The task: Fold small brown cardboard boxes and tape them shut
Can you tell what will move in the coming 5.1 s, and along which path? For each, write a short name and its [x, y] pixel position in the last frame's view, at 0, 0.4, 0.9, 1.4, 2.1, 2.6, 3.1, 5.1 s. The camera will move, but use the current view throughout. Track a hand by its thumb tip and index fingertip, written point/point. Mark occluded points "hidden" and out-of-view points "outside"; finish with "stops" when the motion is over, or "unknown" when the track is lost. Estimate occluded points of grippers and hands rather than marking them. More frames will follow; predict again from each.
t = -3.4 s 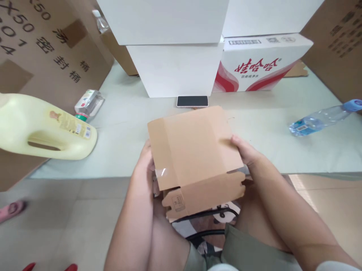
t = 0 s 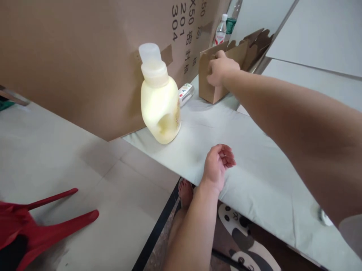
small brown cardboard box: [216, 75] [222, 94] hidden hidden hidden hidden hidden outside
left hand: [221, 144]/[228, 150] [203, 148]/[207, 153] [287, 175]/[285, 159] [337, 183]/[312, 177] [266, 151]/[261, 145] [290, 169]/[278, 184] [297, 169]/[271, 156] [304, 168]/[288, 151]
right hand: [210, 80]/[209, 74] [241, 87]/[236, 93] outside outside outside outside outside unknown

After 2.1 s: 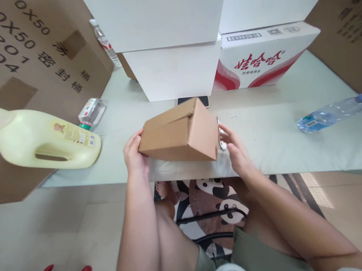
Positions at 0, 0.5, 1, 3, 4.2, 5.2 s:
small brown cardboard box: [181, 133] [193, 122] [193, 146] [193, 138] [196, 130] [179, 144]
white utility knife: [222, 139] [222, 139] [222, 139] hidden [299, 142] [232, 120]
left hand: [142, 136]/[144, 131] [162, 138]/[182, 149] [164, 136]/[163, 133] [168, 133]/[162, 125] [166, 133]/[158, 127] [146, 136]/[142, 125]
right hand: [226, 146]/[221, 124] [222, 157]/[221, 128] [221, 154]/[210, 146] unknown

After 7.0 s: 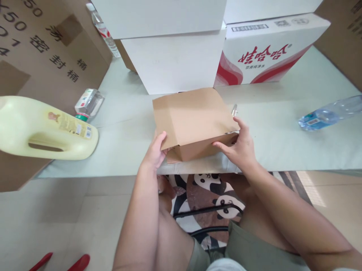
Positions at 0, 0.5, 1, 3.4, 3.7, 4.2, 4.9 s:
small brown cardboard box: [195, 125] [199, 128] [185, 140] hidden hidden hidden hidden
small brown cardboard box: [124, 56] [124, 56] [124, 56] [124, 56] [124, 56] [127, 69] [202, 139]
left hand: [164, 130]/[169, 128] [160, 131]/[157, 129] [143, 130]/[147, 133] [121, 139]/[128, 139] [108, 145]/[113, 145] [107, 144]/[110, 146] [107, 145]/[129, 129]
right hand: [212, 143]/[231, 118] [243, 128]/[237, 131] [231, 133]/[234, 122] [191, 99]/[182, 94] [134, 103]/[126, 99] [109, 86]/[105, 85] [212, 142]/[213, 148]

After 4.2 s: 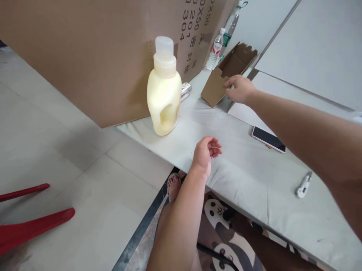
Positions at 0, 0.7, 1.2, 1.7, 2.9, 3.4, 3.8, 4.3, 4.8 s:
small brown cardboard box: [221, 81] [270, 180] [244, 171] [242, 176] [230, 146] [242, 159] [251, 162] [230, 145] [258, 178]
white utility knife: [304, 185] [304, 185] [304, 185] [304, 185] hidden hidden hidden outside outside
left hand: [212, 138]/[216, 142] [258, 151]/[264, 145] [275, 150]/[254, 151] [269, 152]/[270, 149] [256, 139]/[247, 142] [274, 152]/[263, 151] [294, 183]/[275, 171] [272, 151]/[267, 145] [294, 178]/[283, 171]
right hand: [227, 92]/[222, 89] [348, 207]/[341, 213] [328, 199]/[343, 188] [348, 222]/[330, 205] [298, 184]/[289, 169] [305, 189]/[291, 176] unknown

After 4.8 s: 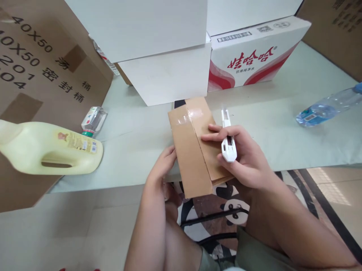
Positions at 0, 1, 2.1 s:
small brown cardboard box: [198, 147] [206, 170] [204, 165]
white utility knife: [227, 137] [232, 168] [288, 134]
left hand: [182, 144]/[186, 138] [188, 150]/[181, 133] [183, 146]/[178, 135]
right hand: [212, 154]/[215, 142] [220, 163]/[216, 162] [238, 157]/[230, 144]

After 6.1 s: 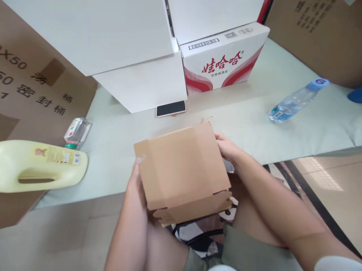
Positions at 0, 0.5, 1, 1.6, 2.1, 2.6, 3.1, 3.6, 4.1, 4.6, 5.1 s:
small brown cardboard box: [184, 172] [192, 176] [191, 183] [189, 141] [287, 59] [277, 54] [271, 50] hidden hidden hidden hidden
small brown cardboard box: hidden hidden [96, 96] [96, 96] [96, 96] [96, 96] [96, 96] [96, 96] [96, 102] [144, 142] [171, 143]
left hand: [156, 154]/[163, 159] [162, 163]/[170, 165] [141, 190]/[150, 180] [156, 152]/[165, 147] [176, 157]/[174, 149] [176, 157]/[174, 149] [176, 157]/[174, 150] [163, 161]/[156, 171] [142, 154]/[136, 164] [73, 171]/[84, 173] [111, 153]/[132, 147]
right hand: [201, 142]/[203, 143] [206, 142]/[205, 142] [210, 146]/[209, 146] [228, 144]/[224, 144] [301, 101]/[310, 102] unknown

